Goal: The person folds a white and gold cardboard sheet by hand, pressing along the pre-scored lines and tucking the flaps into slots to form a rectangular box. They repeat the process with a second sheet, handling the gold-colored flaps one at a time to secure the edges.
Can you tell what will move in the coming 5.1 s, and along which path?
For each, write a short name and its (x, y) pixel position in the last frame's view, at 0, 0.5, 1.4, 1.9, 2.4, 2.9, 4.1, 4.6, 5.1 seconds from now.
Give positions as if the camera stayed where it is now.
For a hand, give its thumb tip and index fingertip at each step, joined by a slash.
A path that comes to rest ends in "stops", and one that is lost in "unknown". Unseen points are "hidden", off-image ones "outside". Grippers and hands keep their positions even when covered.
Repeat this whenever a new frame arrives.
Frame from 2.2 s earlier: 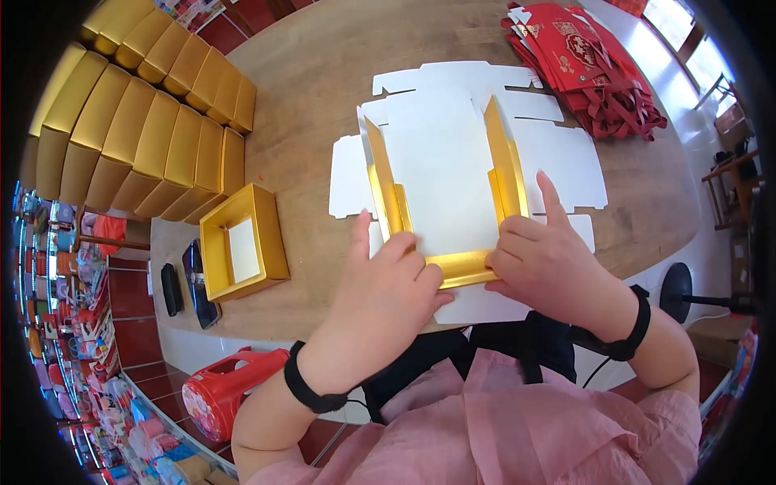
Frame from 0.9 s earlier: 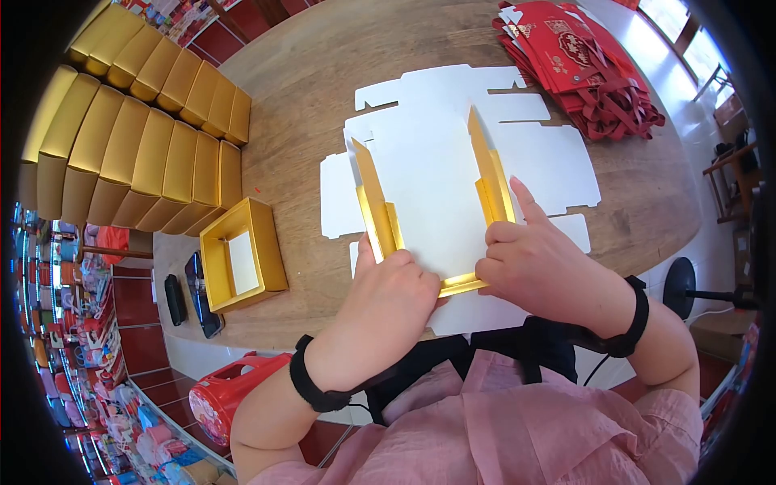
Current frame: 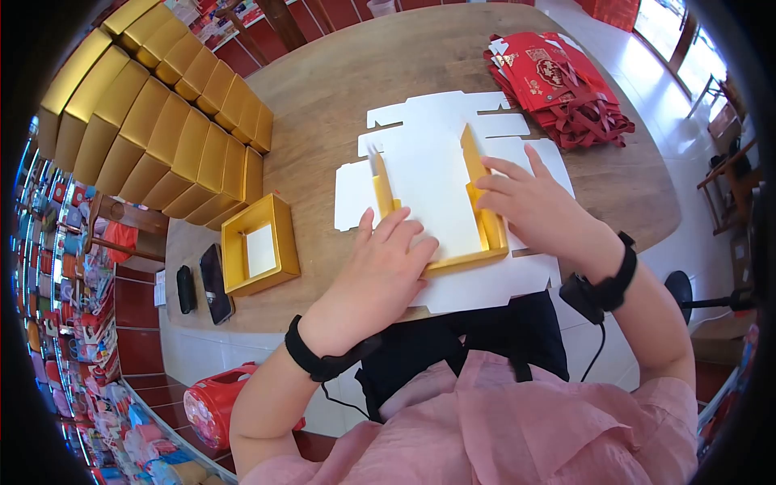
gold and white cardboard box: (436, 196) (462, 233) (458, 241) (462, 232) (460, 231) stops
left hand: (419, 281)/(431, 246) (384, 286)/(396, 253) (410, 264)/(417, 250) (437, 248)/(437, 244) (430, 267)/(431, 266) (427, 272)/(428, 271) (440, 274)/(428, 272) (440, 278)/(426, 274) (439, 280)/(424, 276)
right hand: (510, 220)/(486, 210) (479, 297)/(439, 268) (520, 258)/(519, 249) (507, 262)/(509, 256) (510, 250)/(514, 245) (524, 271)/(505, 253) (500, 267)/(508, 258) (529, 291)/(489, 256) (517, 279)/(491, 249)

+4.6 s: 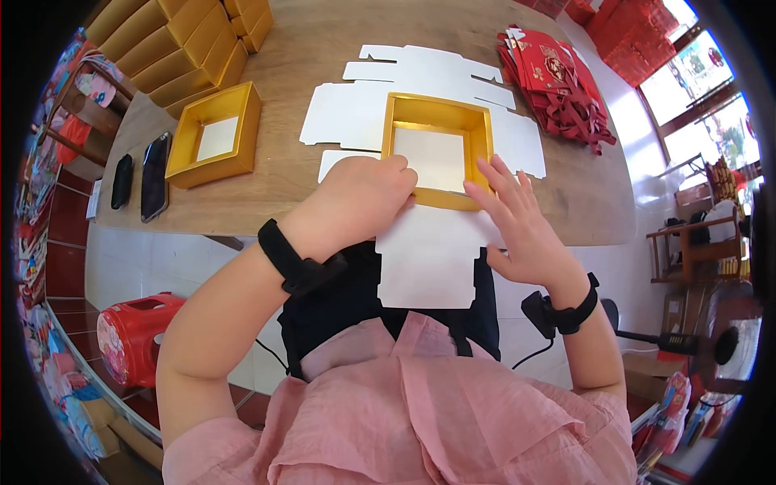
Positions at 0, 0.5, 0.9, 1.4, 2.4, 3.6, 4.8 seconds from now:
gold and white cardboard box: (434, 160) (434, 157) (433, 151) (442, 149) (448, 153) (443, 157) (436, 174)
left hand: (406, 202)/(392, 193) (405, 203)/(390, 194) (412, 206)/(405, 187) (409, 192)/(410, 181) (414, 177)/(419, 134) (415, 196)/(417, 169) (374, 182)/(380, 191)
right hand: (494, 239)/(466, 187) (482, 225)/(469, 182) (470, 211)/(457, 175) (474, 192)/(476, 178) (476, 180)/(483, 152) (476, 208)/(487, 205) (515, 199)/(508, 199)

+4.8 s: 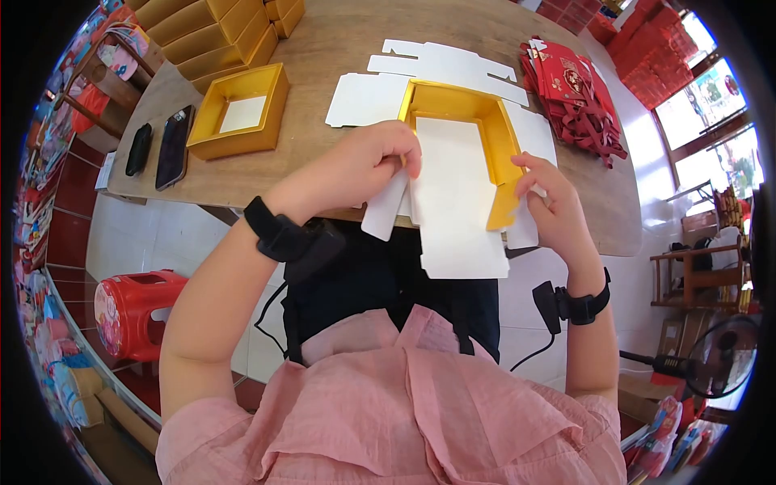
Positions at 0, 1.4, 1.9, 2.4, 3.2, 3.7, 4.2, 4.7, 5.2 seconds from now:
gold and white cardboard box: (456, 164) (462, 152) (514, 153) (513, 170) (488, 159) (483, 147) (476, 146) (450, 144) (451, 135)
left hand: (397, 165)/(402, 173) (414, 147)/(414, 111) (477, 190)/(431, 74) (504, 247)/(420, 84) (477, 195)/(382, 67) (430, 154)/(377, 69) (403, 110)/(391, 71) (390, 124)/(391, 103) (393, 147)/(412, 137)
right hand: (529, 196)/(522, 195) (519, 168)/(522, 150) (559, 193)/(565, 159) (545, 201)/(548, 171) (516, 217)/(524, 173) (526, 218)/(535, 163) (548, 205)/(542, 147) (504, 181)/(512, 144) (498, 182)/(493, 166)

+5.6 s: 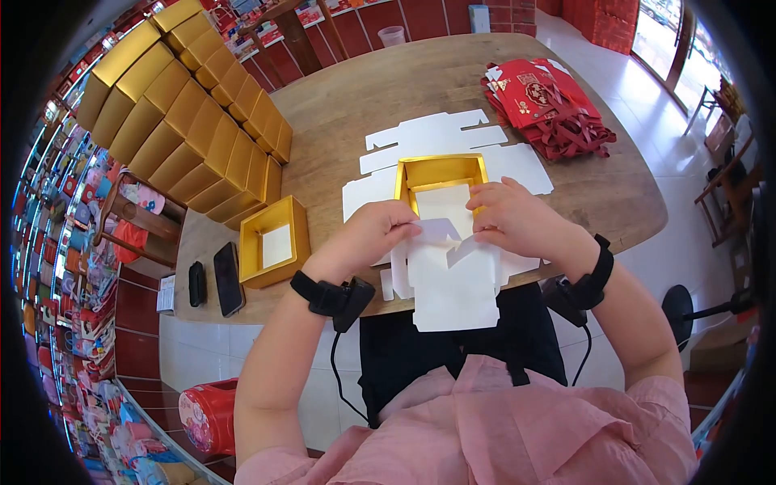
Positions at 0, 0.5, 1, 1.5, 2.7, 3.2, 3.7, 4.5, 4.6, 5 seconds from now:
left hand: (415, 231)/(413, 230) (430, 245)/(425, 245) (429, 245)/(424, 247) (431, 248)/(429, 246) (436, 250)/(424, 247) (439, 252)/(425, 252) (433, 230)/(438, 244) (436, 250)/(420, 250) (437, 243)/(426, 236) (437, 246)/(435, 211)
right hand: (480, 241)/(483, 237) (488, 233)/(492, 230) (503, 246)/(495, 227) (488, 240)/(493, 231) (524, 266)/(483, 238) (512, 250)/(481, 222) (496, 241)/(483, 220) (488, 225)/(483, 209) stops

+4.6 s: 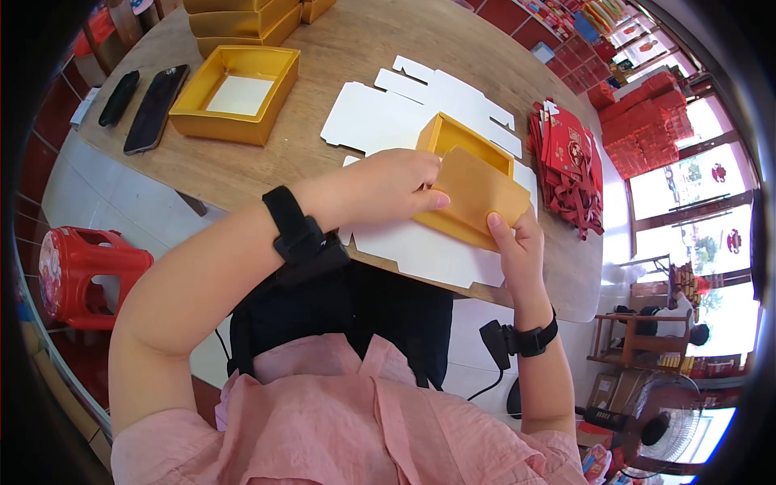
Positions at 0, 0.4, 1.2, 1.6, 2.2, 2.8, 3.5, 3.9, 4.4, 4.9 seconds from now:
left hand: (437, 208)/(425, 192) (435, 212)/(467, 178) (431, 209)/(439, 187) (437, 210)/(425, 200) (436, 219)/(418, 209) (435, 219)/(423, 208) (439, 222)/(419, 210) (434, 222)/(415, 208) (425, 227)/(411, 211) (427, 225)/(411, 211)
right hand: (490, 218)/(485, 200) (488, 220)/(483, 202) (495, 212)/(501, 191) (465, 239)/(478, 216) (474, 237)/(486, 225) (475, 235)/(485, 227) (470, 239)/(483, 230) (468, 239)/(479, 230) stops

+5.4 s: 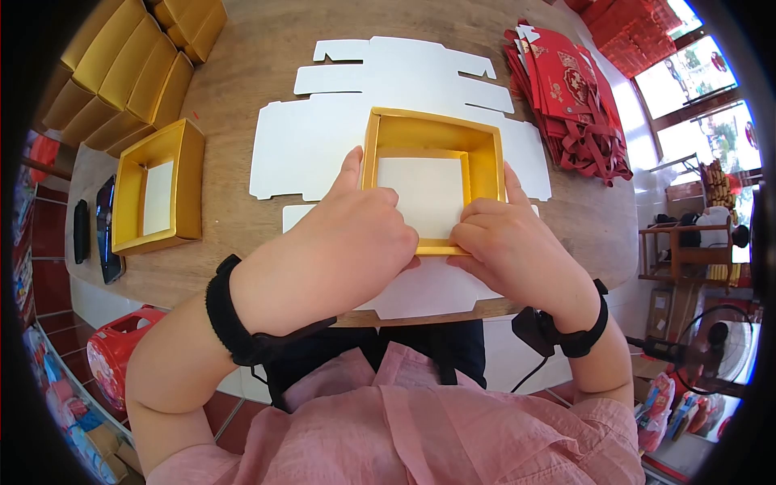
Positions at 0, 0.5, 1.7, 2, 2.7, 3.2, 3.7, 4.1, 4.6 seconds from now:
gold and white cardboard box: (432, 183) (435, 175) (384, 65) (389, 65) (387, 67) (401, 46) (411, 49) (376, 67) (387, 97)
left hand: (398, 266)/(377, 258) (369, 159)/(371, 81) (340, 90)/(334, 90) (342, 87)/(336, 87) (343, 99)/(344, 78) (340, 90)/(343, 71) (349, 99)/(351, 82) (313, 47)/(319, 51) (319, 59)/(309, 32)
right hand: (456, 261)/(471, 253) (507, 239)/(505, 236) (415, 163)/(482, 42) (414, 166)/(490, 46) (406, 204)/(480, 56) (441, 134)/(497, 50) (464, 114)/(496, 50) (460, 119)/(455, 62) (466, 99)/(453, 73)

